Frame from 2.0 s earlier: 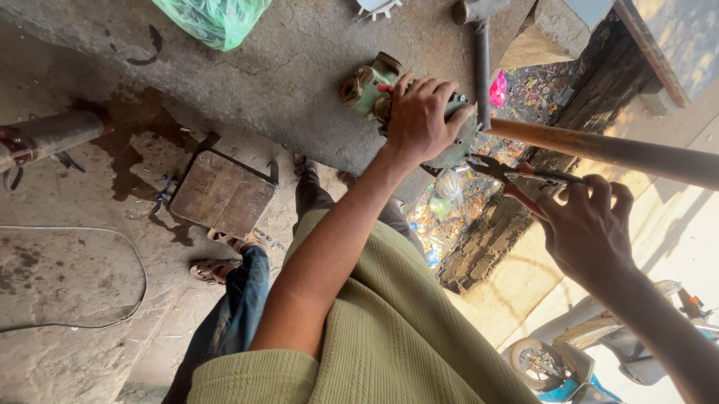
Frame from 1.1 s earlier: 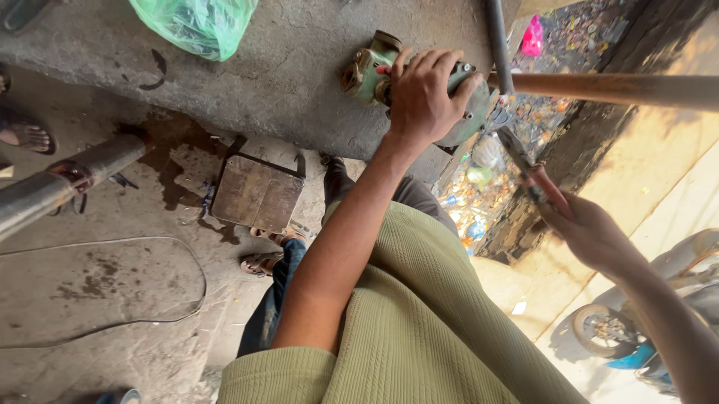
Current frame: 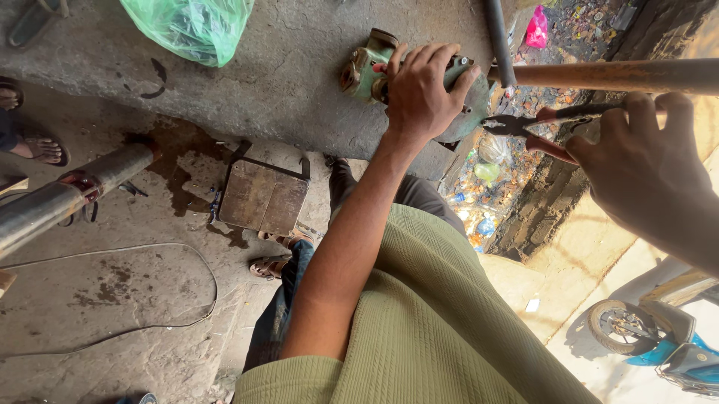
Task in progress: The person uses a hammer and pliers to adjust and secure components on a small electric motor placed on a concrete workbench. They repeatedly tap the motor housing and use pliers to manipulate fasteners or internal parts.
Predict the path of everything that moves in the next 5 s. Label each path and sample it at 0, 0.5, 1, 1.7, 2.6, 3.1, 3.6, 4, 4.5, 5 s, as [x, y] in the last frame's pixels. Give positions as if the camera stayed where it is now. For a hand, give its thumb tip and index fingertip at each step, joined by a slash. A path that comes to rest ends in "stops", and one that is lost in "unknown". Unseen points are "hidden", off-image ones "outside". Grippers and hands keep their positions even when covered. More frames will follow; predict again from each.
red-handled pliers: [545, 129] [539, 128] [544, 155] [545, 130] [545, 128] [536, 130] [537, 140] [547, 141] [555, 131] [544, 128]
right hand: [597, 154]/[580, 140] [592, 157]/[584, 146] [554, 178]/[540, 173] [608, 174]/[585, 153] [605, 153]/[588, 138] [562, 154]/[559, 133] [562, 170]/[543, 150] [570, 161]/[552, 152] [617, 168]/[586, 129] [595, 156]/[579, 119]

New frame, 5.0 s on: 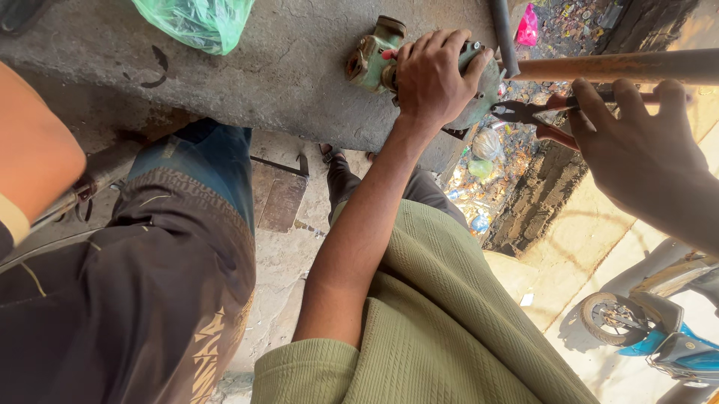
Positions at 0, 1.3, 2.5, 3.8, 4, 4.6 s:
red-handled pliers: [550, 117] [556, 122] [554, 127] [487, 166] [488, 176] [455, 145]
green electric pump motor: [438, 76] [443, 72] [444, 70] [427, 47] [425, 44] [414, 24]
left hand: [486, 54]/[463, 34] [495, 50]/[468, 32] [500, 46]/[474, 30] unknown
right hand: [603, 143]/[586, 107] [591, 153]/[572, 121] [565, 155]/[593, 163] [476, 191]/[469, 175] [478, 192]/[469, 178] [444, 167]/[438, 149]

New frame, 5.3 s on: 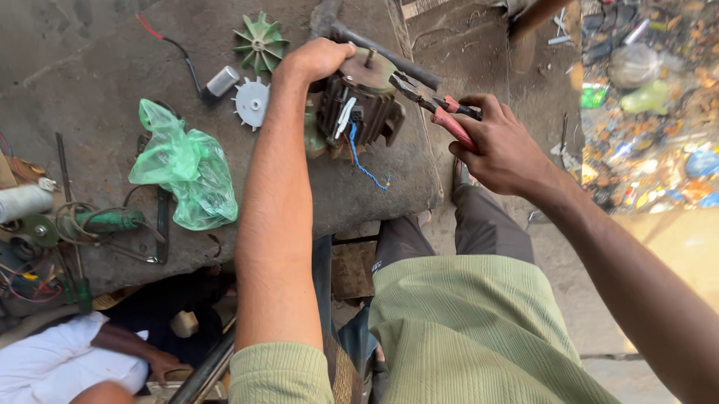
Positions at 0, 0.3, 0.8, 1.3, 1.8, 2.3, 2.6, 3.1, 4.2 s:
red-handled pliers: [442, 110] [417, 94] [440, 124] [431, 160] [442, 229] [416, 159] [408, 166] [405, 172] [439, 151]
green electric pump motor: [355, 103] [369, 103] [371, 114] [360, 134] [363, 153] [367, 138] [369, 133] [365, 134] [372, 124]
left hand: [360, 45]/[345, 51] [362, 43]/[352, 58] [359, 74]/[353, 79] [334, 116]/[328, 102] [340, 153]/[336, 125] [359, 124]/[355, 98] [361, 118]/[357, 93] [359, 117]/[355, 95] [368, 103]/[360, 80]
right hand: [451, 151]/[442, 117] [430, 134]/[419, 98] [451, 150]/[442, 125] [451, 182]/[430, 155] [463, 252]/[443, 226] [469, 160]/[408, 144] [454, 165]/[403, 151] [432, 185]/[418, 166] [470, 188]/[444, 139]

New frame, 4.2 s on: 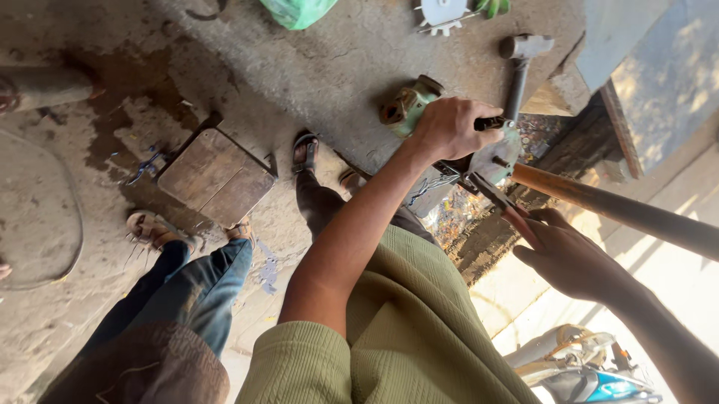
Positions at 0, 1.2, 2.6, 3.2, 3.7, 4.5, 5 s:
red-handled pliers: [510, 211] [579, 128] [573, 128] [560, 139] [555, 144] [567, 143] [563, 137]
left hand: [500, 136]/[499, 113] [405, 147]/[401, 147] [500, 141]/[464, 83] [497, 143]/[463, 102] [493, 145]/[461, 108] stops
right hand: [517, 249]/[513, 207] [602, 153]/[584, 127] [599, 138]/[578, 110] [584, 173]/[555, 143] [563, 177]/[558, 181] [581, 178]/[581, 144] [582, 171]/[578, 138]

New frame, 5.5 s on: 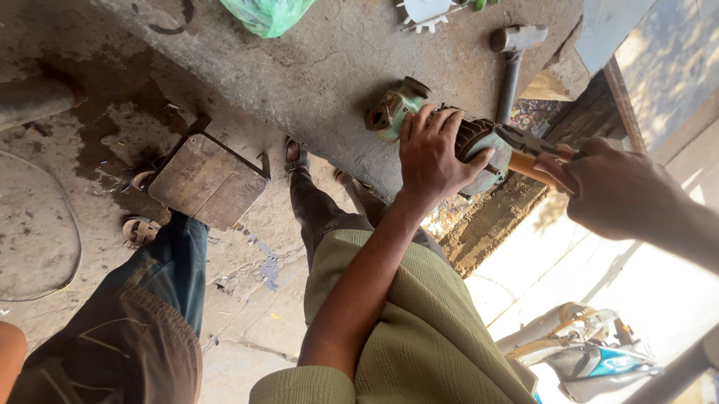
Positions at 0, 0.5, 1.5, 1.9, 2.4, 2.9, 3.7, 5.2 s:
red-handled pliers: [548, 157] [556, 168] [438, 77] stops
metal hammer: [511, 67] [511, 67] [515, 65] [508, 70] [583, 120] [536, 181] [520, 178] [536, 206]
left hand: [488, 152]/[455, 113] [490, 150]/[457, 112] [474, 162]/[440, 122] [481, 175]/[450, 135] [469, 166]/[445, 125] [448, 181]/[419, 106] [444, 172]/[406, 98] [417, 136]/[410, 107]
right hand: [572, 187]/[536, 158] [565, 200]/[556, 192] [485, 73]/[495, 62] [489, 84]/[512, 72] [557, 132]/[542, 142] [503, 196]/[493, 180] [498, 181]/[490, 169] [500, 192]/[483, 196]

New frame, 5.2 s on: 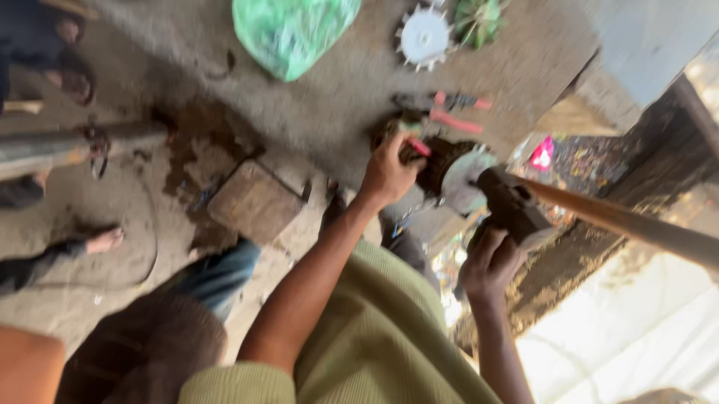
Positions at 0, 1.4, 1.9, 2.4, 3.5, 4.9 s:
metal hammer: [506, 219] [470, 234] [466, 239] [471, 243] [514, 243] [526, 214]
left hand: [423, 162]/[416, 135] [455, 162]/[435, 124] [449, 169]/[435, 142] [450, 169]/[438, 141] [451, 191]/[428, 128] [445, 200]/[424, 138]
right hand: [495, 213]/[482, 218] [466, 241]/[460, 237] [466, 243]/[463, 243] [469, 256]/[461, 242] [506, 240]/[493, 264] [509, 219]/[503, 214]

